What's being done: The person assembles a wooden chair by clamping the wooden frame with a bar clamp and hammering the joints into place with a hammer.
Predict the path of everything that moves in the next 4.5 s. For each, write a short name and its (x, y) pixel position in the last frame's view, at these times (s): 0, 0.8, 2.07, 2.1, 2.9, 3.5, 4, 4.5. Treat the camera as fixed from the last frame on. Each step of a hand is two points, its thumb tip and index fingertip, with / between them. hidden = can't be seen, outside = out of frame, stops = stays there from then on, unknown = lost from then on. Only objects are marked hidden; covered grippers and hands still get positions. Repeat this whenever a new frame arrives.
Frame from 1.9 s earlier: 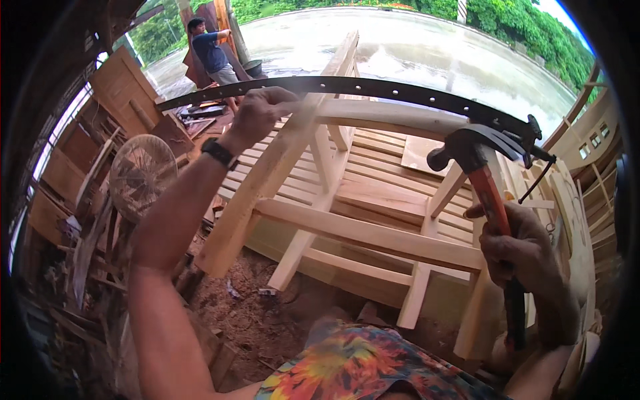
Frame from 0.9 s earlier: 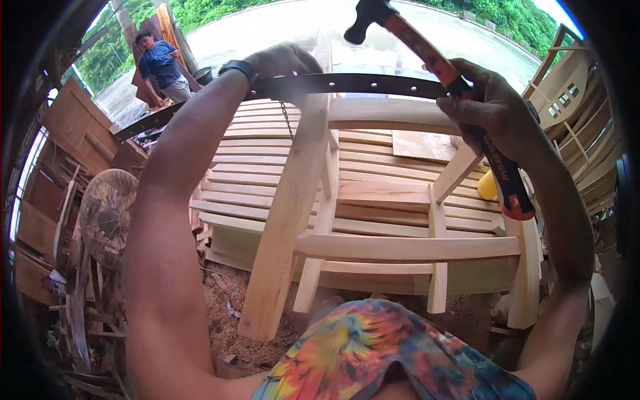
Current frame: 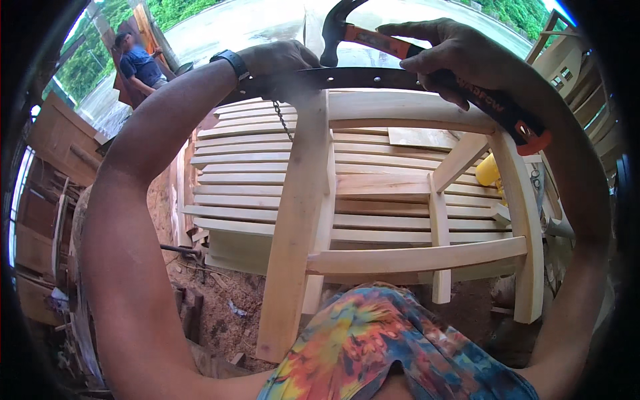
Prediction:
orange and black claw hammer: (415, 54) (412, 54) (400, 56) (400, 58) (405, 49) (425, 10) (406, 37) (397, 73)
long black metal bar clamp: (355, 79) (355, 79) (355, 79) (355, 79) (355, 79) (350, 109) stops
left hand: (316, 74)/(321, 75) (314, 83)/(316, 88) (308, 98)/(311, 96) (307, 98)/(311, 95) (307, 96)/(312, 96) (280, 71)/(264, 98) (273, 80)/(275, 80) (266, 89)/(279, 79)
right hand: (408, 59)/(388, 32) (410, 65)/(384, 32) (427, 71)/(389, 43) (428, 70)/(391, 42) (429, 64)/(393, 31) (433, 27)/outside (429, 64)/(404, 29) (419, 88)/(386, 51)

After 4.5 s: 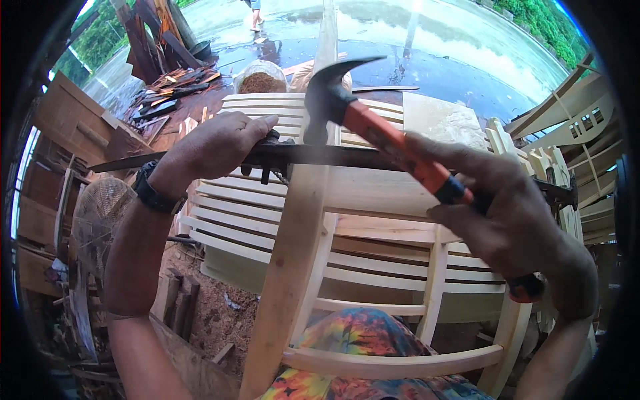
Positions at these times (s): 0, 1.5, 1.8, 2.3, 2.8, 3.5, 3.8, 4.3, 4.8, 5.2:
orange and black claw hammer: (425, 170) (422, 149) (421, 167) (447, 90) (411, 154) (404, 148) (425, 78) (395, 131) (462, 82) hidden
long black metal bar clamp: (355, 157) (349, 155) (351, 152) (352, 147) (354, 143) (349, 137) (354, 135) (355, 134) (364, 114) (379, 89)
left hand: (254, 136)/(273, 119) (251, 135)/(270, 115) (255, 136)/(274, 115) (251, 137)/(271, 116) (251, 136)/(269, 114) (249, 131)/(261, 116) (251, 126)/(263, 109) (244, 130)/(259, 109) (262, 100)/(250, 123) (289, 89)/(281, 89)
right hand: (448, 196)/(418, 133) (450, 185)/(428, 120) (440, 191)/(415, 131) (470, 153)/(454, 89) (453, 168)/(427, 103) (451, 159)/(425, 96) (455, 133)/(430, 69) (432, 155)/(393, 93) (496, 121)/(468, 48) (599, 260)/(607, 248)

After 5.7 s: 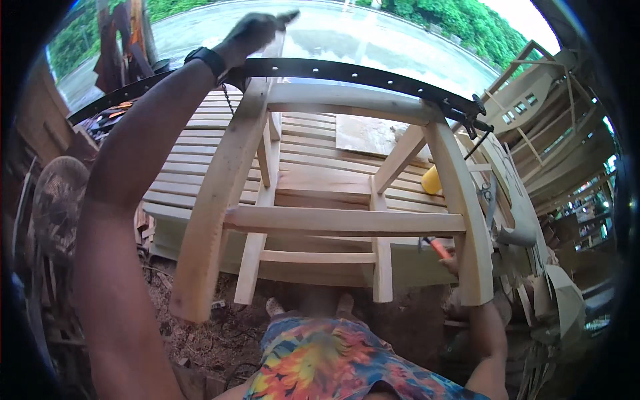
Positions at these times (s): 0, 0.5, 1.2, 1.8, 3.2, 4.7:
orange and black claw hammer: (440, 250) (435, 263) (428, 252) (428, 252) (428, 252) (437, 249)
long black metal bar clamp: (335, 70) (335, 70) (335, 70) (397, 76) (442, 104) (442, 104)
flat wooden glue stick: hidden (473, 172) (465, 172) (459, 171) (478, 176) (476, 173)
left hand: (291, 22)/(286, 31) (387, 55)/(356, 56) (460, 67)/(435, 75) (445, 98)/(430, 89) (471, 119)/(472, 94) (403, 147)/(402, 146)
right hand: (452, 250)/(454, 244) (423, 235)/(422, 231) (487, 149)/(466, 143) (465, 167)/(461, 164) (493, 185)/(490, 181) (450, 265)/(446, 254)

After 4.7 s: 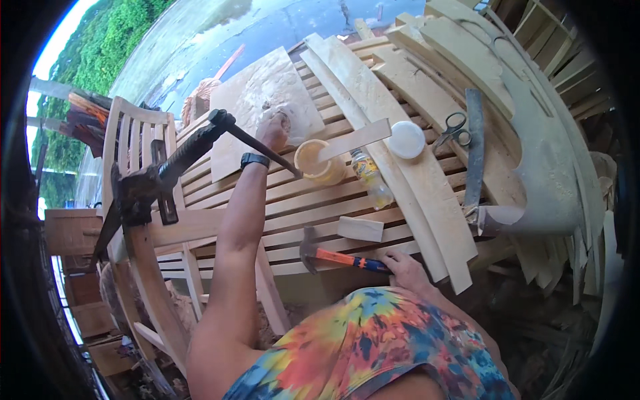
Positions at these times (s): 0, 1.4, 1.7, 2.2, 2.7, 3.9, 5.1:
orange and black claw hammer: (352, 261) (354, 258) (353, 257) (372, 261) (322, 293) (94, 283) (113, 260)
long black metal bar clamp: (135, 195) (135, 195) (135, 195) (135, 195) (135, 195) (135, 195) (115, 212)
left hand: (287, 118)/(288, 115) (247, 116)/(243, 117) (244, 177)/(247, 172) (274, 337)/(277, 332) (114, 312)/(110, 298) (125, 211)/(128, 200) (103, 210)/(94, 197)
right hand: (392, 270)/(383, 256) (393, 267)/(387, 249) (377, 275)/(373, 257) (385, 300)/(390, 290) (331, 324)/(333, 309) (112, 310)/(73, 273) (106, 280)/(83, 253)

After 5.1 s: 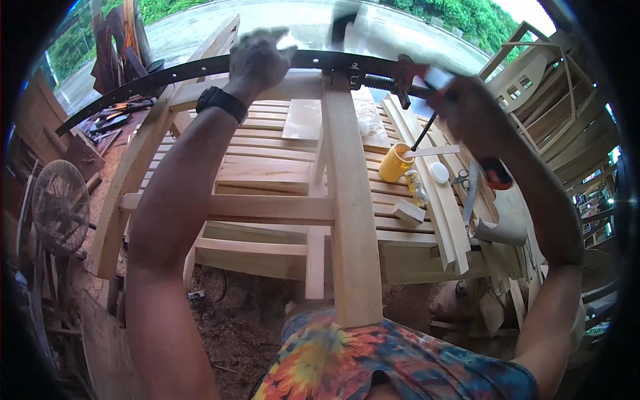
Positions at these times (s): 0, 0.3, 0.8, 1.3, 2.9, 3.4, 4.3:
orange and black claw hammer: (425, 80) (509, 47) (416, 92) (447, 52) (373, 223) stops
long black metal bar clamp: (280, 60) (297, 53) (285, 54) (296, 53) (269, 76) (284, 61) (258, 60)
left hand: (283, 45)/(284, 30) (296, 52)/(292, 42) (300, 51)/(293, 43) (297, 52)/(291, 43) (389, 60)/(364, 72) (380, 63)/(367, 68) (382, 51)/(359, 56)
right hand: (432, 79)/(429, 54) (466, 52)/(467, 56) (439, 96)/(429, 66) (441, 86)/(437, 49) (430, 102)/(413, 99) (417, 77)/(409, 76) (462, 98)/(459, 94)

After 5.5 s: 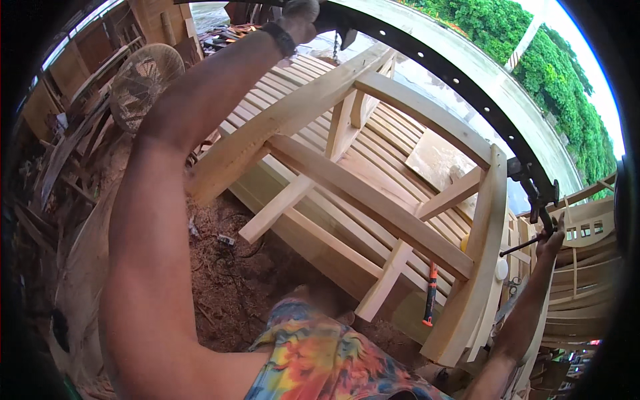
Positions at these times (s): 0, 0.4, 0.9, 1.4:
long black metal bar clamp: (440, 68) (411, 99) (444, 182) (465, 201)
left hand: outside/(334, 0) (237, 5)/(256, 13) (229, 70)/(244, 77) (226, 73)/(239, 80)
right hand: (562, 214)/(554, 213) (569, 275)/(565, 266) (572, 292)/(568, 283) (569, 288)/(561, 285)

